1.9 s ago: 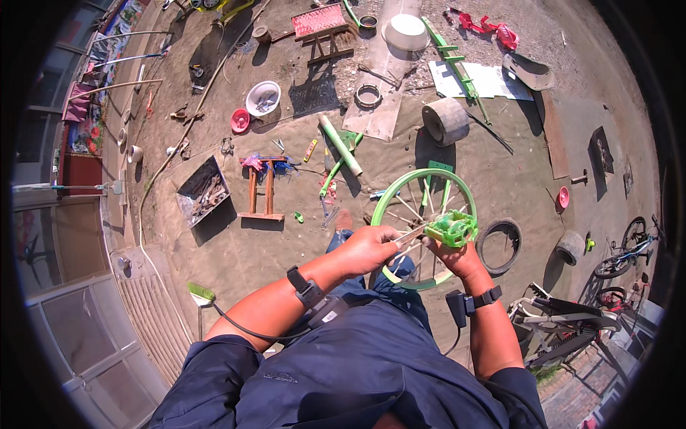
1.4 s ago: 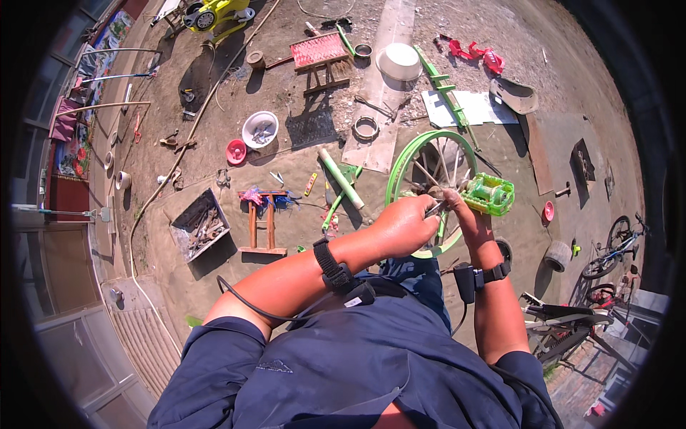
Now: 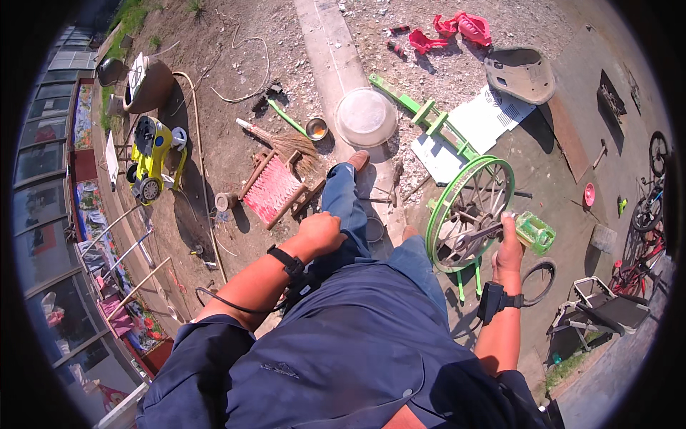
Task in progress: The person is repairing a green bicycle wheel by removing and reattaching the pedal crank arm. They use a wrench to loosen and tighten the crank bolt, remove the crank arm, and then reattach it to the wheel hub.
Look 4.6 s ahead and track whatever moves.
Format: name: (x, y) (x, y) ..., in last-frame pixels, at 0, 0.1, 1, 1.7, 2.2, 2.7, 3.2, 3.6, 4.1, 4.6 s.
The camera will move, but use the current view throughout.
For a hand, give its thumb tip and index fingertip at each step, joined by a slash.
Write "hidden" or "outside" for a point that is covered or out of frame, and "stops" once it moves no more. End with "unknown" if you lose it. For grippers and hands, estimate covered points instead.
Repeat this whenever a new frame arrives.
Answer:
green spoked wheel with pedals: (471, 213) (471, 211) (401, 231) (384, 252) (400, 240) (406, 241) (409, 237) (411, 236) (409, 234) (404, 232)
open-end steel wrench: (480, 234) (479, 235) (392, 262) (376, 291) (394, 276) (396, 276) (395, 271) (404, 268) (407, 259) (404, 253)
rusty metal-handled hammer: (376, 199) (376, 199) (376, 199) (376, 199) (376, 199) (376, 199) (387, 201) (389, 200) (404, 203) (395, 227)
left hand: (343, 239)/(333, 230) (335, 224)/(328, 216) (316, 194)/(306, 185) (379, 168)/(385, 167) (390, 163)/(396, 168) (387, 191)/(388, 190) (387, 193)/(390, 193) (383, 193)/(388, 193) (400, 195)/(406, 197) (392, 215)/(400, 216)
right hand: (507, 216)/(508, 213) (505, 224)/(506, 221) (419, 268)/(412, 267) (388, 289)/(386, 282) (406, 274)/(405, 266) (411, 274)/(409, 266) (414, 271)/(411, 265) (417, 268)/(413, 265) (418, 265)/(415, 262) (410, 260)/(407, 254)

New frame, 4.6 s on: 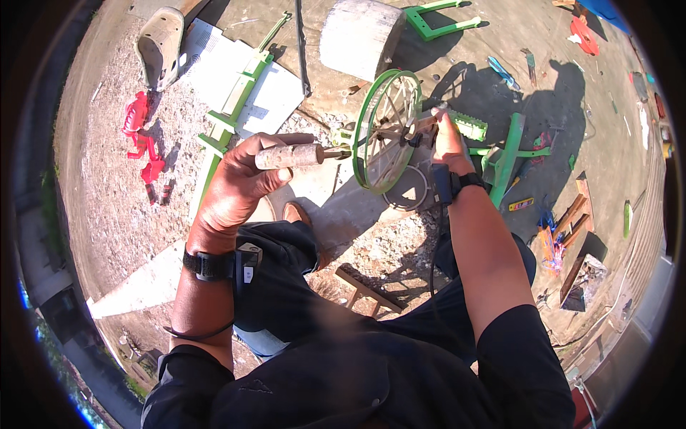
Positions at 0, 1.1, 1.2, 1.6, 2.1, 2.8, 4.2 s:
green spoked wheel with pedals: (387, 131) (382, 130) (385, 129) (383, 131) (380, 130) (381, 130) (367, 129)
open-end steel wrench: (424, 123) (402, 126) (404, 126) (401, 129) (397, 132) (399, 131) (390, 146)
rusty metal-handled hammer: (300, 156) (399, 164) (407, 180) (401, 157) (385, 97) (419, 132) (372, 210)
left hand: (294, 171)/(299, 148) (345, 226)/(346, 203) (346, 240)/(342, 214) (329, 232)/(329, 199) (341, 217)/(333, 179) (353, 222)/(350, 184) (324, 270)/(324, 263)
right hand: (435, 110)/(425, 118) (422, 109)/(415, 117) (418, 112)/(417, 117) (423, 110)/(418, 116) (420, 110)/(417, 117) (421, 109)/(413, 121) (403, 117)/(401, 119)

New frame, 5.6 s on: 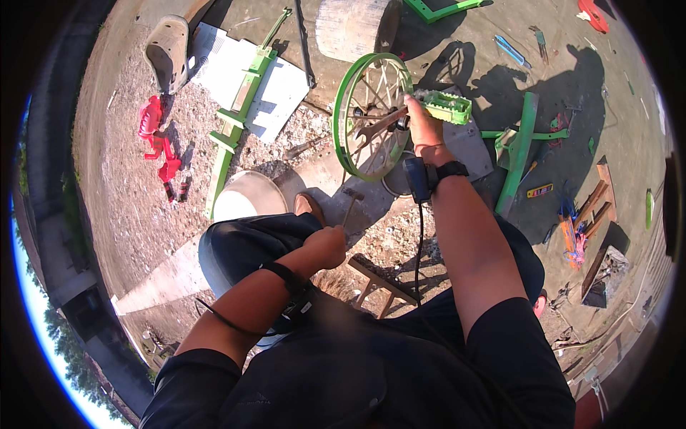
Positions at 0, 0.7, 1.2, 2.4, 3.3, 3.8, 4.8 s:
open-end steel wrench: (381, 125) (393, 124) (413, 135) (412, 137) (411, 140) (408, 143) (413, 153)
left hand: (341, 245)/(336, 240) (379, 144)/(379, 150) (406, 164)/(400, 169) (407, 160)/(399, 168) (405, 168)/(395, 174) (406, 172)/(398, 174) (412, 177)/(405, 175)
right hand: (405, 99)/(406, 101) (429, 118)/(430, 124) (448, 106)/(446, 112) (455, 116)/(448, 109) (455, 120)/(446, 115) stops

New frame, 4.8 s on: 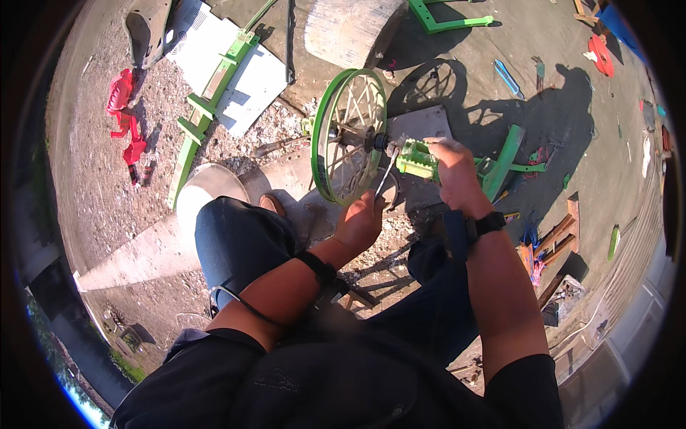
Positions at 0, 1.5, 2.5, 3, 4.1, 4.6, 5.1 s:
green spoked wheel with pedals: (350, 136) (352, 135) (352, 135) (348, 134) (342, 142) (347, 141) (338, 145)
open-end steel wrench: (387, 174) (391, 170) (391, 168) (384, 165) (287, 146) (285, 144) (281, 146)
left hand: (383, 199)/(375, 195) (377, 193)/(378, 202) (390, 190)/(387, 178) (372, 185)/(374, 171) (306, 166)/(305, 172) (309, 159)/(304, 164) (306, 165)/(305, 163)
right hand: (435, 147)/(425, 142) (439, 135)/(429, 133) (436, 137)/(434, 127) (432, 137)/(433, 123) (420, 145)/(417, 139) (424, 145)/(429, 135) (421, 130)/(425, 114)

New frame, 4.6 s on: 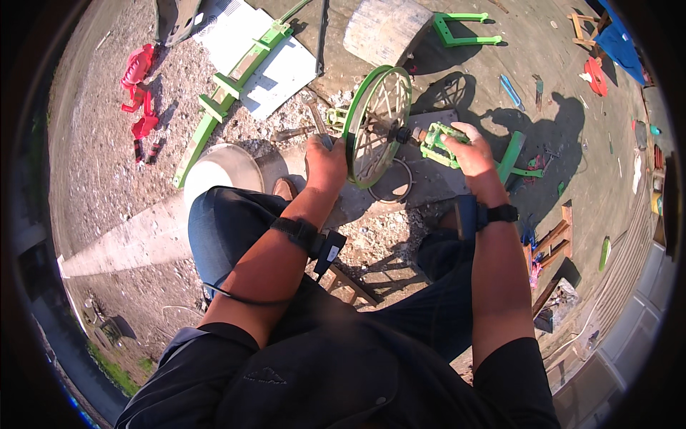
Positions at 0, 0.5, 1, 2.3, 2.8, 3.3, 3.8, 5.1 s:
green spoked wheel with pedals: (377, 127) (377, 123) (425, 153) (436, 143) (427, 144) (429, 141) (428, 136) (426, 133)
open-end steel wrench: (318, 123) (317, 122) (359, 81) (338, 126) (334, 131) (360, 170) (370, 144) (370, 137)
left hand: (340, 140)/(333, 145) (341, 141)/(337, 141) (385, 122)/(375, 109) (368, 117)/(362, 120) (341, 156)/(340, 154) (353, 190)/(346, 191) (359, 165)/(352, 164) (369, 152)/(364, 154)
right hand: (445, 135)/(447, 129) (452, 112)/(454, 103) (436, 121)/(429, 90) (463, 105)/(464, 111) (452, 109)/(454, 109) (449, 120)/(460, 117) (447, 112)/(455, 111) (446, 109)/(452, 103)

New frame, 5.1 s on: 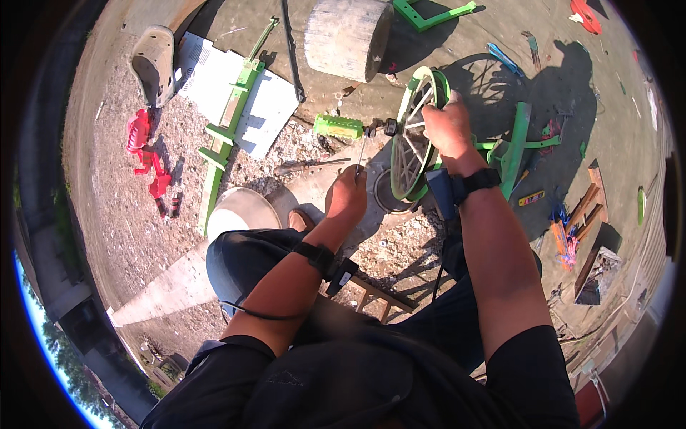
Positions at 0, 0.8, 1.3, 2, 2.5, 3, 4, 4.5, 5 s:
green spoked wheel with pedals: (419, 134) (433, 128) (427, 128) stops
open-end steel wrench: (361, 154) (375, 153) (370, 160) (367, 175) (367, 177) (366, 178) (367, 182) (358, 191) (361, 195)
left hand: (363, 171)/(360, 173) (377, 154)/(370, 164) (376, 167)/(371, 178) (373, 185)/(371, 188) (367, 195)/(369, 192) (365, 201)/(369, 195) (362, 202)/(365, 197) (351, 202)/(354, 197) (356, 206)/(356, 203)
right hand: (433, 103)/(438, 94) (450, 98)/(451, 94) (443, 95)/(446, 87) (437, 97)/(441, 89) stops

